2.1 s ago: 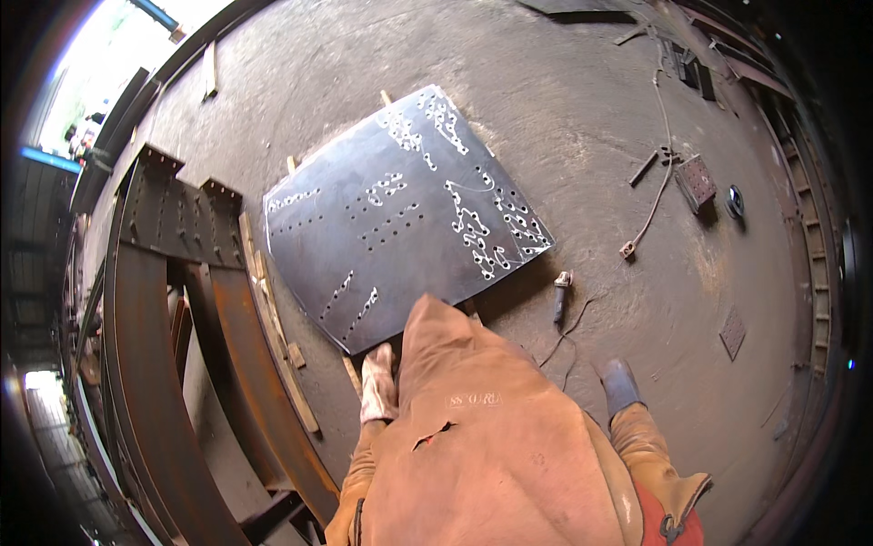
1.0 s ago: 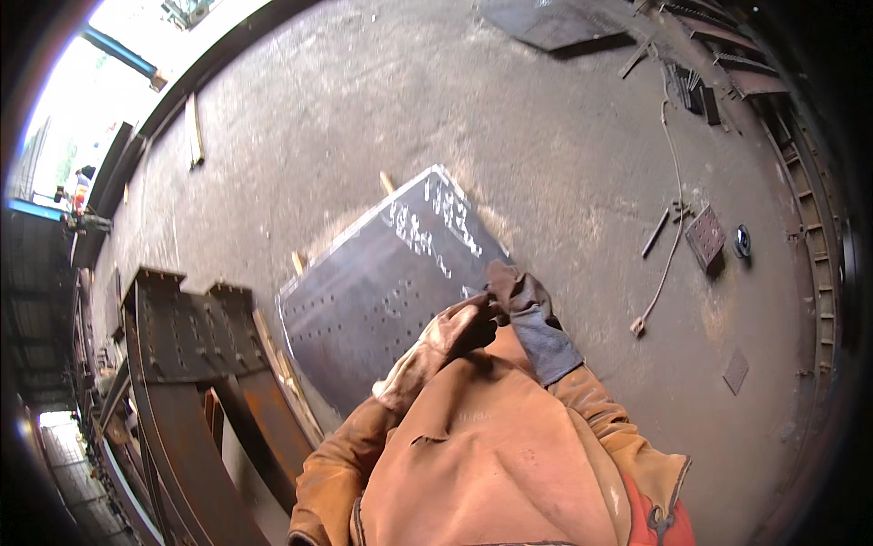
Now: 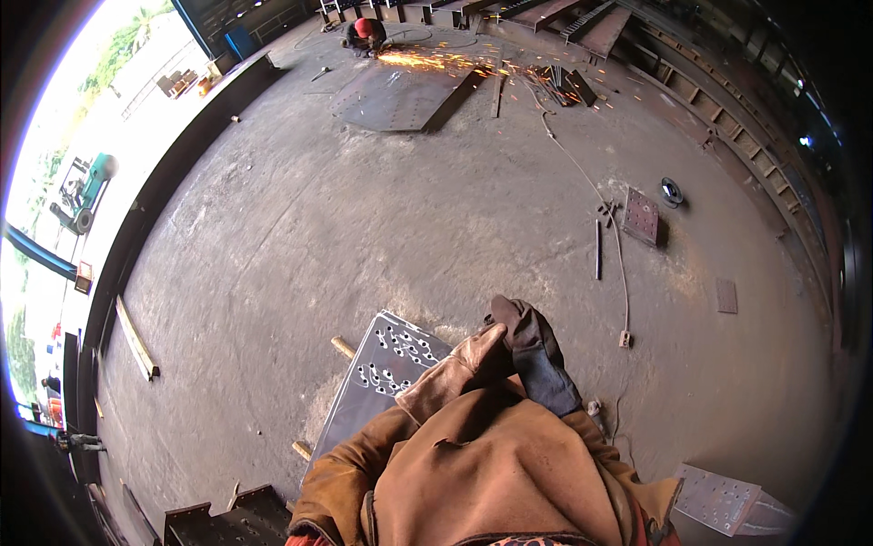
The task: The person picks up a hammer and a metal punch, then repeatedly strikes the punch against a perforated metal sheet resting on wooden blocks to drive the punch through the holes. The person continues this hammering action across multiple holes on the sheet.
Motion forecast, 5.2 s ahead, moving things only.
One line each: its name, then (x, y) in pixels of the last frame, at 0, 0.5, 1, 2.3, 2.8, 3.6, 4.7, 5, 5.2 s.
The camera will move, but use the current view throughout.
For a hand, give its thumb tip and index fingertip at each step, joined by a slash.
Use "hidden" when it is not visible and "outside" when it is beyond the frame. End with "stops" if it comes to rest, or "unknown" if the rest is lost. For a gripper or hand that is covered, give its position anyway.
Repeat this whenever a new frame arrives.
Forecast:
pair of leather work gloves: hidden hidden hidden (496, 333) (510, 300) (570, 268) (642, 209) stops
left hand: (505, 349)/(509, 332) (529, 343)/(532, 327) (542, 343)/(544, 326) (512, 331)/(508, 316) (517, 271)/(513, 247) (615, 196)/(622, 202) (573, 152)/(565, 165) (533, 173)/(528, 187) (510, 202)/(506, 216)
right hand: (498, 300)/(491, 308) (535, 295)/(521, 311) (587, 305)/(565, 325) (605, 362)/(589, 347) (641, 322)/(639, 313) (616, 212)/(619, 212) (621, 220)/(623, 225) (616, 231)/(618, 240) (613, 218)/(614, 224)

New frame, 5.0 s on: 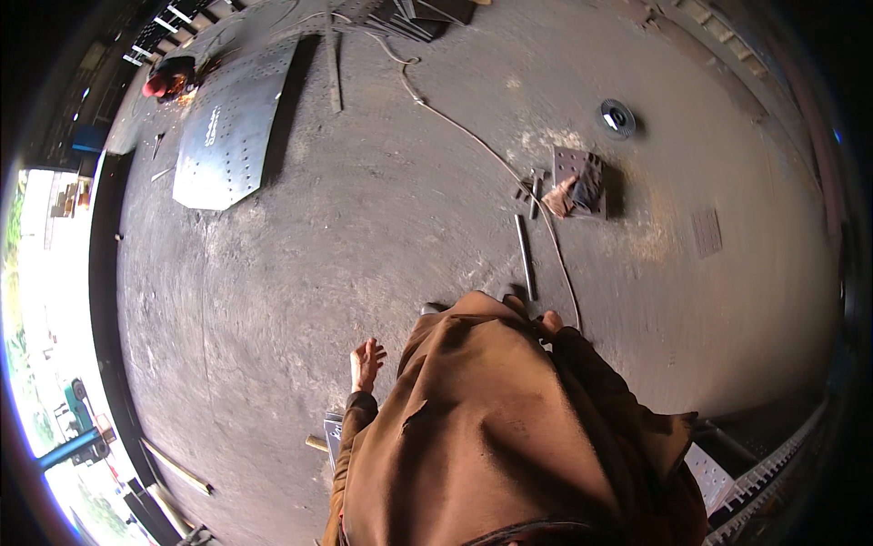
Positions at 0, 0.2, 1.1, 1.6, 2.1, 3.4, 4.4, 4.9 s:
left hand: (371, 338)/(377, 342) (366, 368)/(372, 372) (311, 373)/(321, 371) (275, 384)/(283, 381) (243, 368)/(249, 372) (225, 264)/(226, 268) (230, 271)/(230, 284) (246, 254)/(240, 264)
right hand: (529, 322)/(534, 329) (523, 298)/(526, 301) (358, 206)/(367, 198) (243, 242)/(248, 243) (314, 244)/(323, 243) (363, 300)/(365, 303) (361, 288)/(363, 292) (309, 277)/(328, 293)

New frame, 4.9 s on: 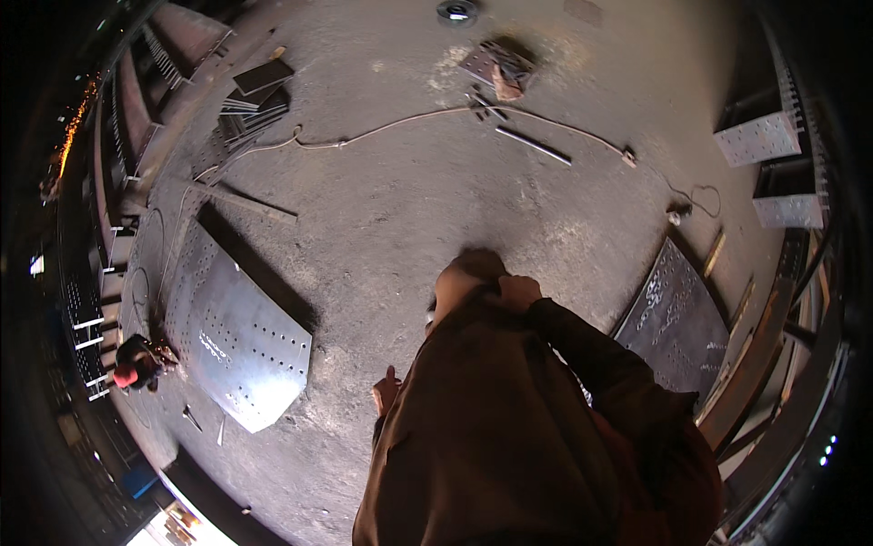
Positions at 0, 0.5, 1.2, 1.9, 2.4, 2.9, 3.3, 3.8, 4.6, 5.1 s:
bunch of metal punches: (480, 112) (480, 112) (480, 112) (480, 112) (480, 112) (480, 112) (462, 121) (462, 124) stops
white extension cord: (409, 119) (409, 119) (409, 119) (471, 116) (435, 69) (431, 80) stops
left hand: (394, 368)/(397, 384) (427, 273)/(415, 286) (475, 115)/(469, 122) (462, 117)/(463, 111) (464, 73)/(462, 65) (468, 114)/(470, 124) (460, 110)/(464, 117) (451, 111)/(467, 120) stops
right hand: (485, 298)/(508, 293) (533, 228)/(543, 233) (531, 138)/(535, 145) (520, 116)/(521, 115) (509, 75)/(511, 74) (487, 118)/(494, 116) (478, 117)/(487, 114) (477, 118)/(484, 117) (485, 110)/(480, 103) (463, 117)/(457, 108)

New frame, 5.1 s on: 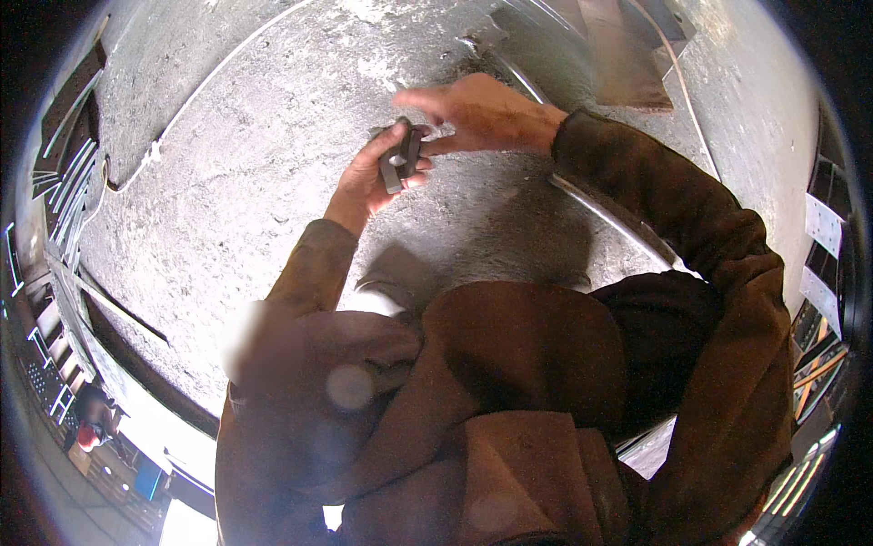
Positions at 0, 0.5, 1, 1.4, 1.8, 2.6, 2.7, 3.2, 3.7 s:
steel hammer: (516, 72) (517, 69) (517, 68) (663, 314) outside outside outside outside hidden
bunch of metal punches: (401, 156) (117, 151) (505, 238) (446, 403) (117, 536) hidden outside outside outside
left hand: (392, 124)/(424, 130) (147, 146)/(182, 77) (568, 281)/(550, 264) (484, 441)/(456, 418) outside unknown
right hand: (427, 144)/(408, 105) (523, 84)/(535, 71) (518, 92)/(539, 85) (652, 344)/(667, 344) outside outside outside outside outside

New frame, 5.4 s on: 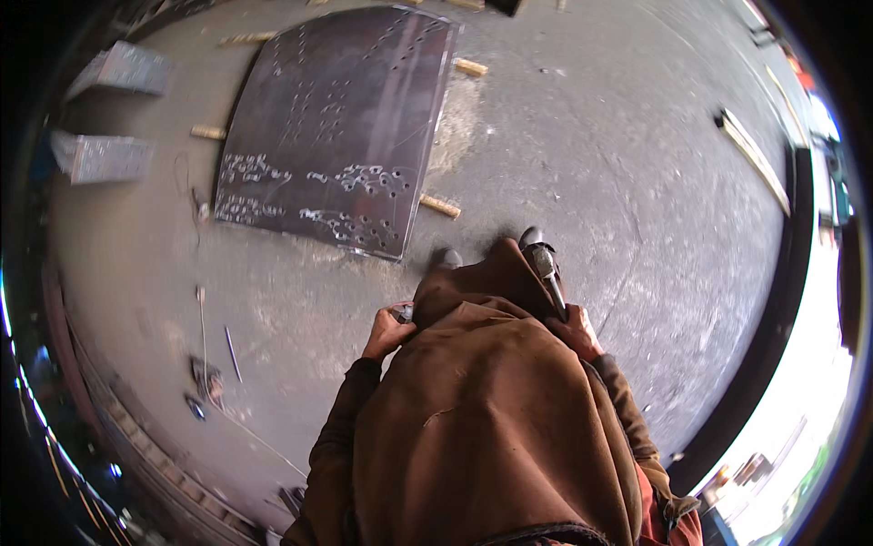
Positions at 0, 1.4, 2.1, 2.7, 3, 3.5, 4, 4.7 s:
steel hammer: (551, 283) (475, 153) (469, 163) (418, 186) (424, 184) (422, 194) (435, 204) (447, 209)
bunch of metal punches: (402, 313) (387, 202) (382, 210) stops
metal punch: hidden hidden (365, 211) (365, 211) (360, 211) (355, 215) (390, 222) (395, 215)
left hand: (413, 323)/(412, 313) (392, 204)/(389, 208) (348, 211)/(344, 219) (369, 226)/(364, 228) (360, 209)/(355, 216) (355, 215)/(354, 221) (388, 224)/(388, 219) (398, 215)/(396, 213)
right hand: (546, 322)/(557, 320) (482, 160)/(484, 165) (473, 169)/(479, 173) (418, 190)/(430, 191) (423, 185)/(432, 192) (424, 197)/(435, 201) (436, 207)/(446, 214) (447, 210)/(456, 218)

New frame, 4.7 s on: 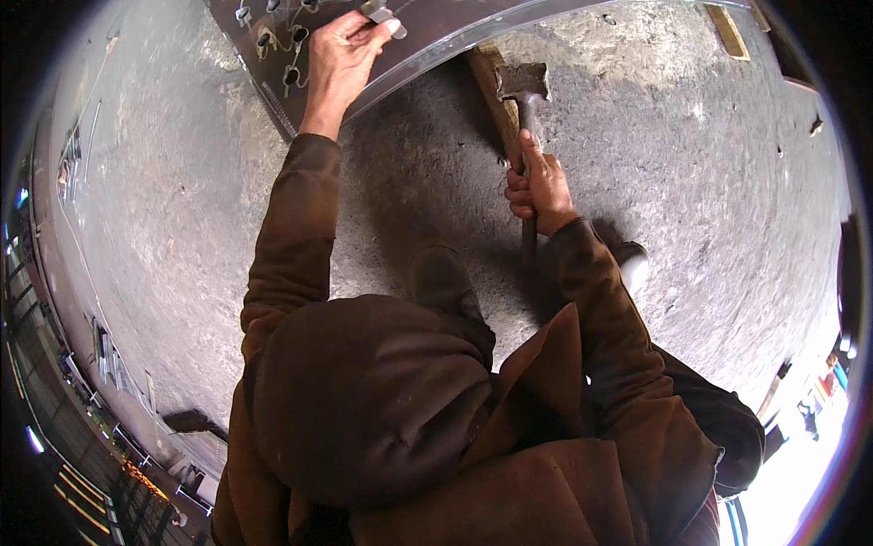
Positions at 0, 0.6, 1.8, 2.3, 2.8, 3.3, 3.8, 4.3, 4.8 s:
steel hammer: (527, 126) (522, 116) hidden (527, 101) (528, 102) (528, 102) (524, 101) (526, 89) (527, 77)
metal punch: (383, 18) (402, 22) (433, 25) (388, 22) (400, 27) (403, 29) (401, 26) (414, 27) (388, 20)
left hand: (393, 21)/(393, 17) (415, 35)/(408, 28) (431, 41)/(420, 27) (402, 29)/(392, 25) (410, 34)/(399, 28) (411, 35)/(400, 30) (415, 38)/(403, 30) (421, 40)/(407, 35) (402, 27)/(390, 22)
right hand: (525, 129)/(522, 167) (513, 132)/(519, 166) (592, 18)/(606, 26) (516, 117)/(534, 144) (517, 118)/(535, 144) (516, 117)/(534, 146) (509, 126)/(532, 133) outside (519, 92)/(541, 120)

